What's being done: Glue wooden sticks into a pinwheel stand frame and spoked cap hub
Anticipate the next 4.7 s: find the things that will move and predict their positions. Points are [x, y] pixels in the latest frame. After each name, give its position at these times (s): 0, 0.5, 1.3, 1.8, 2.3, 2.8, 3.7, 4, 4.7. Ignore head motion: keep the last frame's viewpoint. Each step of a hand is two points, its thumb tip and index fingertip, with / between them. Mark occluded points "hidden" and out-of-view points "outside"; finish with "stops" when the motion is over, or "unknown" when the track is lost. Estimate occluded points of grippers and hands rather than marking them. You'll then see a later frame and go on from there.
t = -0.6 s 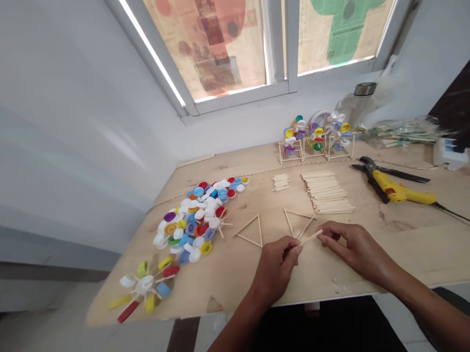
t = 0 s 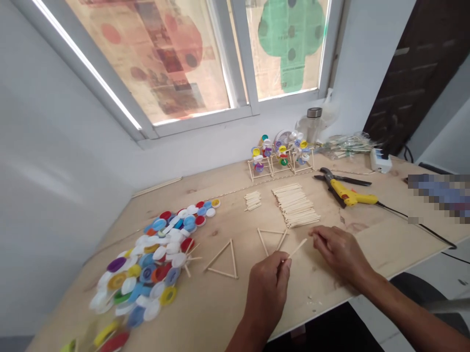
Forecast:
yellow hot glue gun: [348, 196] [349, 196] [331, 218] [314, 240] [307, 251] [304, 253] stops
thin wooden stick: [296, 249] [271, 243] [259, 243] [261, 239] [262, 242] stops
left hand: [287, 263]/[292, 272] [268, 253]/[268, 263] [258, 249]/[264, 253] [257, 252]/[263, 256] [256, 255]/[264, 258] stops
right hand: [315, 238]/[309, 239] [369, 194]/[364, 193] unknown

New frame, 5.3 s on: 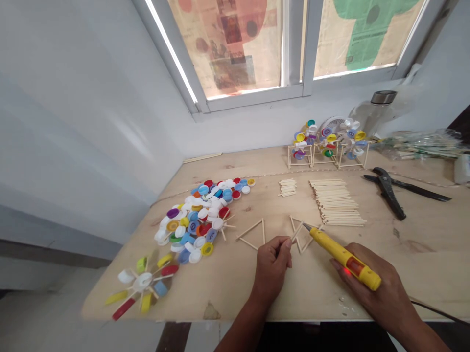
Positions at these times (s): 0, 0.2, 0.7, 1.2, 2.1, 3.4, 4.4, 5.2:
yellow hot glue gun: [345, 258] [345, 257] [345, 258] [346, 258] [348, 259] [345, 256] [345, 255] [415, 267]
right hand: [339, 265]/[347, 272] [338, 264]/[346, 272] [338, 265]/[346, 272] [338, 264]/[347, 271] [340, 264]/[349, 272] [339, 263]/[347, 270] [338, 262]/[347, 268] [375, 268]/[380, 269]

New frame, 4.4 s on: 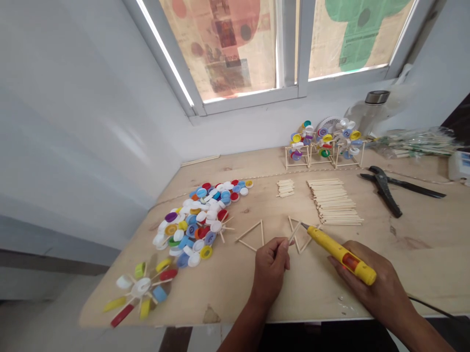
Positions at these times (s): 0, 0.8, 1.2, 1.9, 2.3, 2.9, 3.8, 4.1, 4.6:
yellow hot glue gun: [342, 254] [406, 263] [359, 261] [420, 194] [408, 192] [413, 198] stops
thin wooden stick: [294, 232] [293, 230] [293, 232] [291, 230] [290, 227] [288, 228] [287, 229] [285, 233] [277, 222]
left hand: [288, 241]/[294, 244] [286, 241]/[293, 244] [287, 241]/[294, 245] [288, 240]/[291, 243] [285, 238]/[289, 242] [284, 239]/[289, 243] [281, 239]/[288, 240] [281, 240]/[288, 240] [270, 227]/[274, 233]
right hand: [336, 261]/[344, 267] [370, 266]/[375, 266] [348, 268]/[349, 265] [429, 203]/[427, 195] [413, 200]/[416, 195] [361, 225]/[352, 217] [323, 228]/[320, 231] [320, 227]/[316, 226] [309, 214]/[306, 214]

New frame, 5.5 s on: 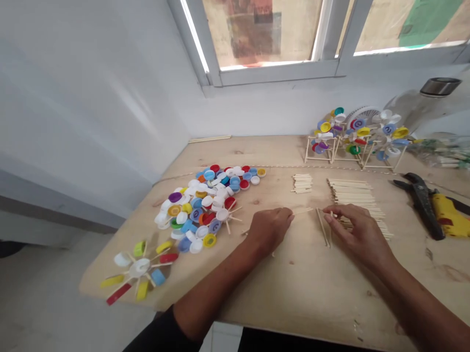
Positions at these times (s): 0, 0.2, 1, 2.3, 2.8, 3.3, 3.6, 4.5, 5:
thin wooden stick: [301, 210] [304, 209] [313, 226] [308, 210] [309, 208] [304, 209] stops
thin wooden stick: hidden hidden hidden hidden [311, 211] [313, 221] [315, 229] [316, 238] [316, 238]
left hand: [290, 218]/[289, 220] [295, 216]/[291, 219] [303, 229]/[297, 234] [299, 212]/[296, 215] [302, 212]/[299, 215] [304, 222]/[304, 225] [306, 229]/[305, 233] [307, 240]/[304, 243] [308, 240]/[307, 240]

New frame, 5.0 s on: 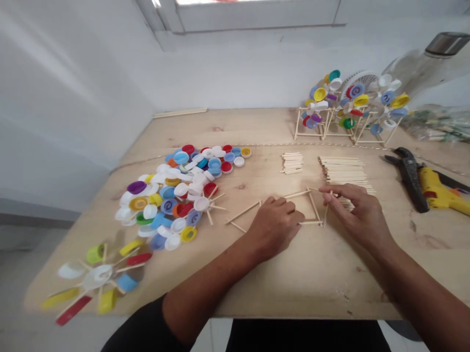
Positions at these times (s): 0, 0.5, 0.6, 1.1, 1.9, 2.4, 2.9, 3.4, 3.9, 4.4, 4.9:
thin wooden stick: [295, 195] [294, 195] [294, 195] [294, 195] [294, 195] [293, 196] [294, 195] [301, 194] [305, 193] stops
thin wooden stick: [308, 222] [310, 221] [310, 221] [312, 222] [313, 221] [318, 223] [319, 223] [309, 224] stops
left hand: [301, 225]/[299, 224] [302, 222]/[298, 224] [302, 222]/[298, 224] [306, 222]/[301, 226] [303, 223]/[300, 225] [310, 224]/[308, 224] [312, 226]/[309, 224] [304, 211]/[302, 210] [299, 196]/[297, 198] stops

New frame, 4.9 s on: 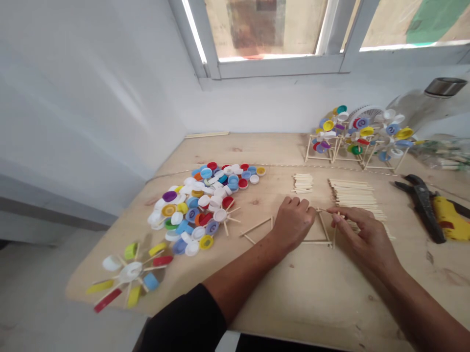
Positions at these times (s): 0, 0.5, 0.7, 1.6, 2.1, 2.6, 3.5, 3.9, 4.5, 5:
thin wooden stick: [316, 210] [316, 211] [319, 210] hidden hidden hidden [304, 213] [304, 213] [303, 214] [307, 215]
left hand: [308, 213]/[307, 216] [310, 214]/[308, 215] [314, 216]/[312, 216] [315, 223]/[318, 217] [316, 223]/[317, 218] [317, 224]/[317, 218] [327, 242]/[322, 245] [327, 245]/[322, 246] [329, 245]/[324, 246] [297, 207]/[297, 211]

